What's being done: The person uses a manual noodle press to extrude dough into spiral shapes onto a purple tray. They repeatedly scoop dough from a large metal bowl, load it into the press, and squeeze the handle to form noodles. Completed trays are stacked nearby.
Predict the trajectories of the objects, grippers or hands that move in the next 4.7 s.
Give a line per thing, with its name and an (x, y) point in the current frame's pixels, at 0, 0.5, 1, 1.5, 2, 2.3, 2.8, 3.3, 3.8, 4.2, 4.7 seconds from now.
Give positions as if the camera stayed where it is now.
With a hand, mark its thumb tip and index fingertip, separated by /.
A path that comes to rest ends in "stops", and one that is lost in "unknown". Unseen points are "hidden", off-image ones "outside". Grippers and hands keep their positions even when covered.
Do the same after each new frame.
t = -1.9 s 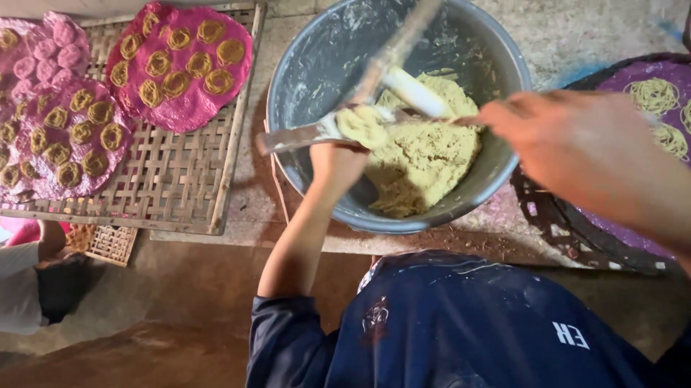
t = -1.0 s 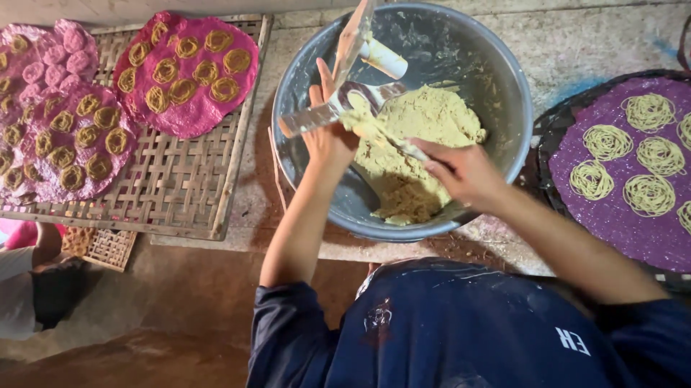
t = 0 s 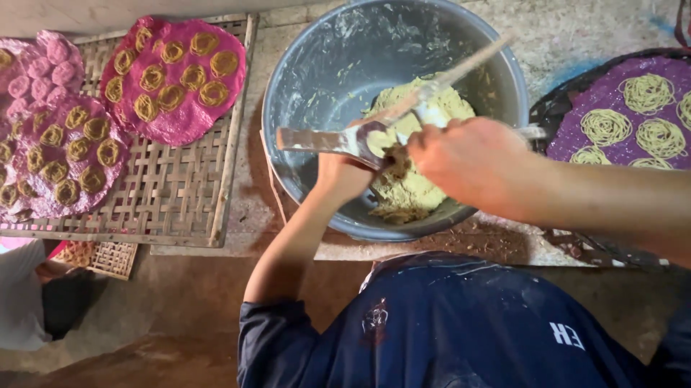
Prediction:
wooden noodle press base with cylinder: (370, 142) (322, 113) (351, 139) (293, 127) (423, 176) (465, 190) (602, 218) (667, 235) (609, 221) (612, 212) (622, 211)
wooden press plunger with handle: (423, 97) (349, 43) (385, 67) (322, 77) (524, 112) (590, 147) (638, 195) outside (638, 204) (642, 193) (650, 192)
thin dough spatula stick: (518, 133) (400, 144) (419, 138) (435, 125) (412, 141) (400, 151) stops
left hand: (395, 154)/(381, 116) (346, 117)/(310, 63) (360, 125)/(333, 76) (315, 134)/(310, 118) (436, 206)/(453, 173) (479, 209)/(479, 180) (610, 247)/(640, 200) (576, 143)/(650, 108) (538, 138)/(547, 137) (537, 124)/(549, 125) (545, 124)/(561, 124)
right hand: (444, 155)/(432, 141) (428, 167)/(415, 144) (434, 141)/(424, 137) (460, 138)/(447, 125) (587, 85)/(488, 68) (619, 156)/(624, 88) (669, 244)/(665, 198) outside/(685, 282) (675, 227)/(662, 270) (680, 222)/(672, 267) outside/(681, 265)

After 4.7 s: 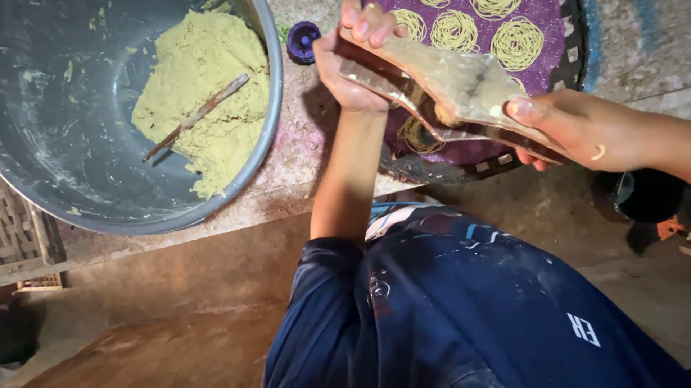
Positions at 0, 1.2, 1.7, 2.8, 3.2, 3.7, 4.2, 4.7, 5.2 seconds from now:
wooden noodle press base with cylinder: (441, 121) (483, 76) (561, 96) (632, 72) (623, 74) (630, 69) stops
wooden press plunger with handle: (466, 86) (543, 70) (623, 115) (616, 50) (594, 64) (590, 71) stops
round purple sheet with noodle spirals: (464, 45) (464, 45) (464, 45) (464, 45) (464, 45) (464, 45) (609, 50) outside outside
left hand: (334, 35)/(348, 31) (389, 153)/(383, 134) (390, 152)/(393, 145) (332, 147)/(336, 129) (361, 95)/(355, 72) (363, 86)/(356, 81) (433, 1)/outside outside outside
right hand: (519, 107)/(521, 150) (587, 134)/(513, 140) (642, 180)/(554, 167) (591, 113)/(618, 105) (589, 113)/(636, 106) (546, 51)/(555, 44) outside outside outside

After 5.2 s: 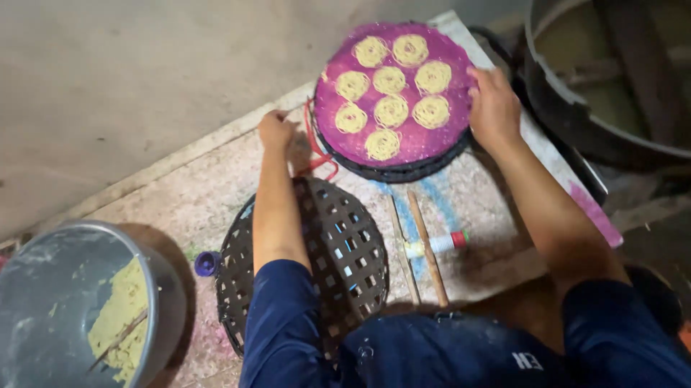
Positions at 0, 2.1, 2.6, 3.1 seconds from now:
round purple sheet with noodle spirals: (394, 93) (525, 55) (579, 52) (581, 64)
stack of black steamer trays with string handles: (395, 113) (518, 98) (572, 85) (582, 87)
left hand: (289, 117)/(287, 111) (387, 85)/(385, 77) (423, 54)/(417, 50) outside

